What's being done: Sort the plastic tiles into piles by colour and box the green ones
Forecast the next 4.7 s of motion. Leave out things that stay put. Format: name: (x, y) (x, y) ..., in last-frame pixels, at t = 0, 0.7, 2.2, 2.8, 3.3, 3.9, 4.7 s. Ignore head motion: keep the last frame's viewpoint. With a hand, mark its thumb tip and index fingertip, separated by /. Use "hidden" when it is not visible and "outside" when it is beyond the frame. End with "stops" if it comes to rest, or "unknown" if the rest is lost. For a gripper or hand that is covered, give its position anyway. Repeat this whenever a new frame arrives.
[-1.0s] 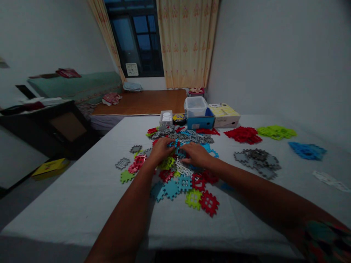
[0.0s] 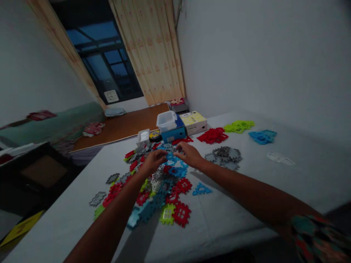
blue toothed tile: (171, 150) (267, 139) (258, 149) stops
grey square tile: hidden hidden (149, 177) (149, 177) (152, 173) (157, 165) (155, 162)
left hand: (170, 158)/(168, 156) (158, 170)/(162, 168) (150, 186)/(156, 179) (150, 172)/(155, 170) (158, 177)/(161, 173) (154, 168)/(156, 165) (155, 170)/(157, 166)
right hand: (173, 158)/(174, 155) (259, 127)/(261, 130) (172, 163)/(170, 161) (177, 157)/(175, 155) (170, 171)/(168, 168) (172, 158)/(174, 161) (173, 159)/(172, 154)

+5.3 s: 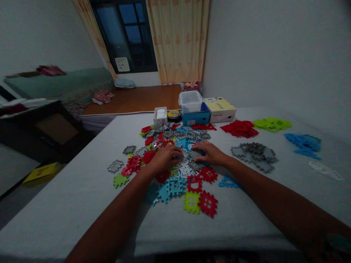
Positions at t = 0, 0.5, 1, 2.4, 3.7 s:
grey square tile: (194, 155) (197, 147) (272, 145) hidden hidden
left hand: (181, 161)/(183, 158) (184, 151)/(185, 151) (178, 146)/(177, 144) (170, 155)/(175, 151) (171, 151)/(174, 150)
right hand: (195, 161)/(191, 150) (192, 152)/(189, 149) (265, 142)/(261, 145) (198, 169)/(192, 157) (213, 183)/(204, 172)

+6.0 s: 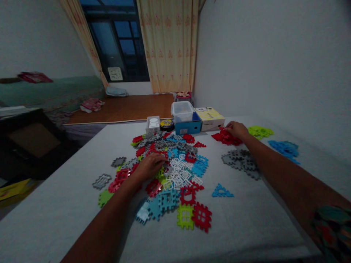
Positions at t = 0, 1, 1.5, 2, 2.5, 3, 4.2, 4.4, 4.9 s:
red triangular tile: (200, 145) hidden hidden (197, 147) (225, 130) hidden hidden hidden hidden
red square tile: (188, 138) (188, 138) (188, 138) (188, 138) (188, 138) (186, 138) (230, 131) (221, 133) hidden
left hand: (163, 163)/(167, 162) (163, 163)/(167, 163) (164, 164)/(168, 163) (163, 163)/(167, 163) (164, 162)/(167, 163) (163, 163)/(167, 164) (164, 162)/(167, 163) (165, 166)/(168, 165) (161, 170)/(166, 163)
right hand: (226, 129)/(227, 128) (192, 157)/(189, 150) (182, 153)/(179, 153) (201, 150)/(198, 147) (230, 130)/(229, 128) (189, 145)/(185, 137) (232, 127)/(232, 126) (223, 129)/(220, 126) (184, 162)/(177, 158)

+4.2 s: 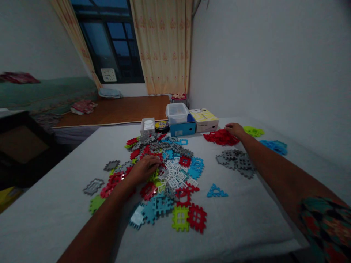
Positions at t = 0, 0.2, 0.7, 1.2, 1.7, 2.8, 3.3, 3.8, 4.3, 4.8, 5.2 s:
red square tile with arched opening: (183, 197) (183, 197) (183, 197) (183, 197) (183, 197) (183, 197) (183, 197) (183, 197) (183, 197) (184, 197) (182, 164)
red square tile: (224, 132) (215, 134) hidden hidden hidden hidden hidden hidden hidden hidden hidden
grey toothed tile: hidden hidden (177, 149) (183, 151) (220, 137) hidden hidden hidden hidden hidden hidden
light blue square frame tile: (164, 203) (164, 203) (164, 203) (164, 203) (164, 203) (146, 239) (139, 262) stops
left hand: (159, 165)/(162, 166) (160, 168)/(163, 167) (156, 172)/(161, 166) (160, 166)/(164, 167) (159, 165)/(162, 165) (154, 216)/(154, 217) (159, 159)/(161, 159) (164, 189)/(170, 181) (162, 170)/(161, 170) (161, 168)/(163, 168) (153, 159)/(153, 160)
right hand: (227, 128)/(227, 127) (217, 130)/(215, 127) (180, 164)/(173, 160) (181, 157)/(178, 149) (216, 143)/(214, 140) (192, 171)/(188, 170) (163, 180)/(158, 171) (173, 176)/(169, 177) (172, 207)/(164, 199) (183, 189)/(174, 179) (180, 160)/(180, 160)

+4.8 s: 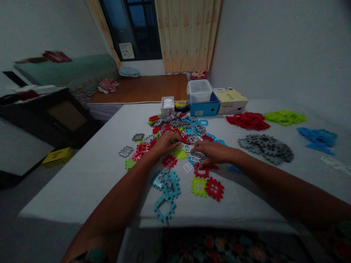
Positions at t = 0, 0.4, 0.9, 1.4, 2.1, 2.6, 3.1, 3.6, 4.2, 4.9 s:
blue triangular tile: (234, 169) (234, 169) (234, 169) (234, 169) (234, 169) (237, 167) (274, 136) hidden hidden hidden
red square tile with arched opening: (201, 170) (200, 142) (197, 149) stops
small white window tile: hidden (176, 136) (179, 136) (225, 132) (328, 160) (334, 165) hidden hidden hidden hidden
blue square tile: (219, 146) (219, 146) (219, 146) (219, 146) (219, 146) (219, 146) (219, 146) (219, 146) (219, 146) (316, 133)
left hand: (180, 143)/(182, 144) (173, 135)/(173, 136) (177, 136)/(177, 135) (186, 140)/(186, 137) (182, 140)/(181, 138) (182, 143)/(184, 142) (181, 143)/(184, 142) (186, 148)/(188, 147) (185, 147)/(187, 147) (187, 149)/(188, 146)
right hand: (201, 163)/(192, 154) (199, 138)/(198, 138) (201, 135)/(200, 134) (220, 134)/(219, 136) (327, 159)/(321, 157) (241, 165)/(235, 155) (273, 139)/(271, 137) (280, 127)/(278, 124) (221, 150)/(219, 143) (305, 128)/(310, 129)

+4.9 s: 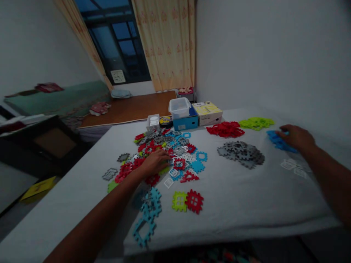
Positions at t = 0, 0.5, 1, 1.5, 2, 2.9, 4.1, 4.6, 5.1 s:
red square tile with arched opening: (179, 164) (179, 164) (179, 164) (176, 165) (213, 131) (210, 137) stops
blue square frame tile: (201, 156) (201, 156) (201, 156) (201, 156) (201, 156) (201, 156) (201, 156) (201, 157) (195, 153)
left hand: (170, 165)/(172, 161) (172, 163)/(176, 164) (174, 164)/(178, 162) (171, 163)/(173, 162) (171, 161)/(172, 161) (170, 161)/(173, 160) (171, 162)/(173, 163) (177, 170)/(178, 165) (174, 162)/(176, 161)
right hand: (272, 131)/(277, 131) (187, 166)/(184, 167) (185, 157)/(181, 155) (180, 166)/(175, 163) (217, 130)/(215, 129) (185, 166)/(181, 162) (274, 145)/(274, 147) (202, 159)/(199, 157) (191, 154)/(188, 153)

